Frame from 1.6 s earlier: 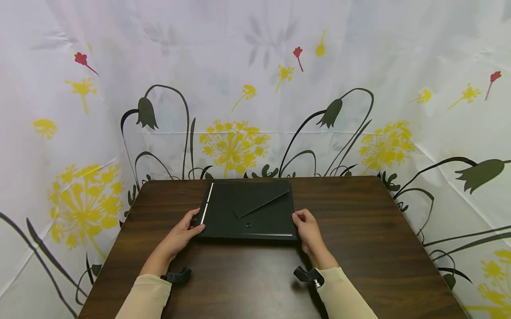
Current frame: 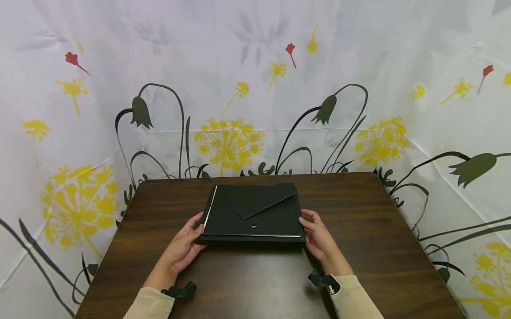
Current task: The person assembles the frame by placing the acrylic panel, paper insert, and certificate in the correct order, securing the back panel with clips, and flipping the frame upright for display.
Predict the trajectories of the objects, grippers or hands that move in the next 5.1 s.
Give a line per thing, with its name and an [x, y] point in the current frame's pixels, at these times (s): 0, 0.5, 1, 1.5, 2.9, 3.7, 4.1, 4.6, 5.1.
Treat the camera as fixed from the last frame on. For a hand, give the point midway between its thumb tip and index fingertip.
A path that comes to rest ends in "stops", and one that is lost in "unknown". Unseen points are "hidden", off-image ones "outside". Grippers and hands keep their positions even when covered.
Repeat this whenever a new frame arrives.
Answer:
right hand: [290, 213] [290, 221] [288, 226] [285, 227] [286, 231] [284, 221] [284, 222] [280, 223] [287, 222]

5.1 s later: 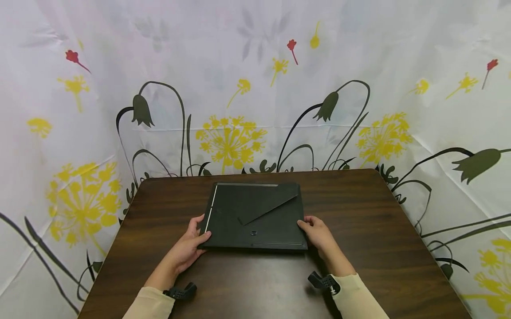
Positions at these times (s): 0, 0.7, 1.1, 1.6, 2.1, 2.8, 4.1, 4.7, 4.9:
black picture frame with easel back: [255, 215] [257, 221] [260, 225] [267, 242] [264, 250] [264, 251] [261, 235] [265, 232] [265, 231]
left hand: [201, 221] [197, 225] [198, 227] [206, 221] [208, 221] [208, 221] [200, 203] [204, 196] [206, 197]
right hand: [289, 220] [294, 214] [296, 217] [300, 219] [297, 223] [298, 219] [306, 209] [308, 206] [307, 205]

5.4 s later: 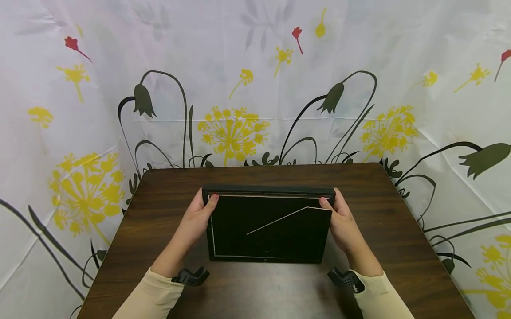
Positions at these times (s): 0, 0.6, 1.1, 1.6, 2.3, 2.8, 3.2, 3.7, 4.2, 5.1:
black picture frame with easel back: [267, 226] [269, 226] [269, 225] [267, 225] [256, 222] [253, 221] stops
left hand: [210, 192] [211, 192] [206, 184] [212, 185] [203, 193] [200, 197] stops
right hand: [309, 197] [309, 195] [309, 192] [305, 189] [291, 223] [293, 222] [292, 223] [293, 222] [290, 225] [282, 218]

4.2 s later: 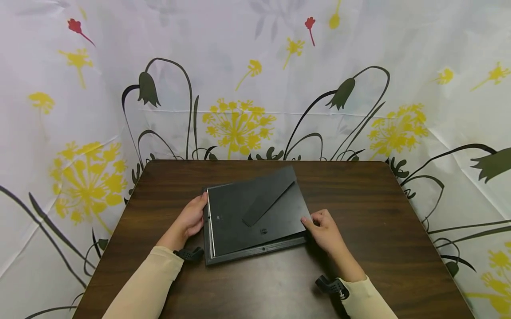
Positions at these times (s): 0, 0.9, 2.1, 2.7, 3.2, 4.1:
right hand: [293, 223] [286, 215] [290, 212] stops

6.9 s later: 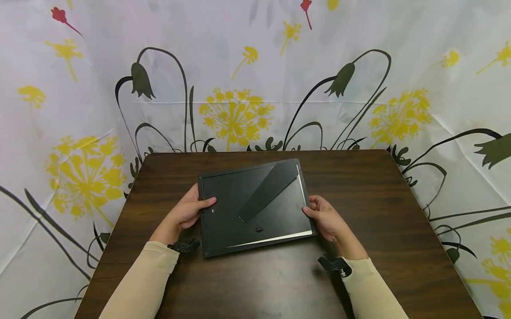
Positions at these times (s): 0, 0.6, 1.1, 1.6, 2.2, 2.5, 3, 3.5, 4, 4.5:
right hand: [292, 203] [289, 211] [289, 211] [291, 207] [293, 205] [299, 200] [302, 205] [303, 200] [301, 206] [299, 203]

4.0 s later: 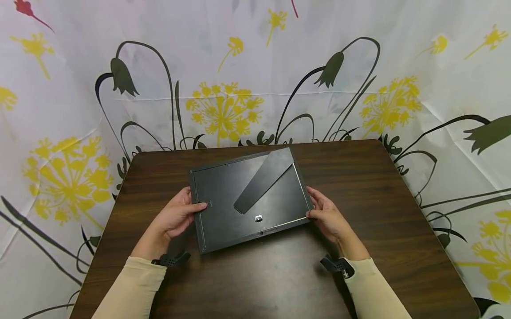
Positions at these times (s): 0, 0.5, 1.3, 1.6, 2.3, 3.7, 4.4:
black picture frame with easel back: [248, 199] [254, 200] [263, 172] [262, 166] [246, 164] [244, 163] [248, 151]
left hand: [195, 193] [198, 192] [183, 175] [196, 177] [243, 201] [210, 190] [210, 172]
right hand: [294, 200] [292, 198] [298, 191] [292, 192] [269, 199] [277, 203] [271, 214]

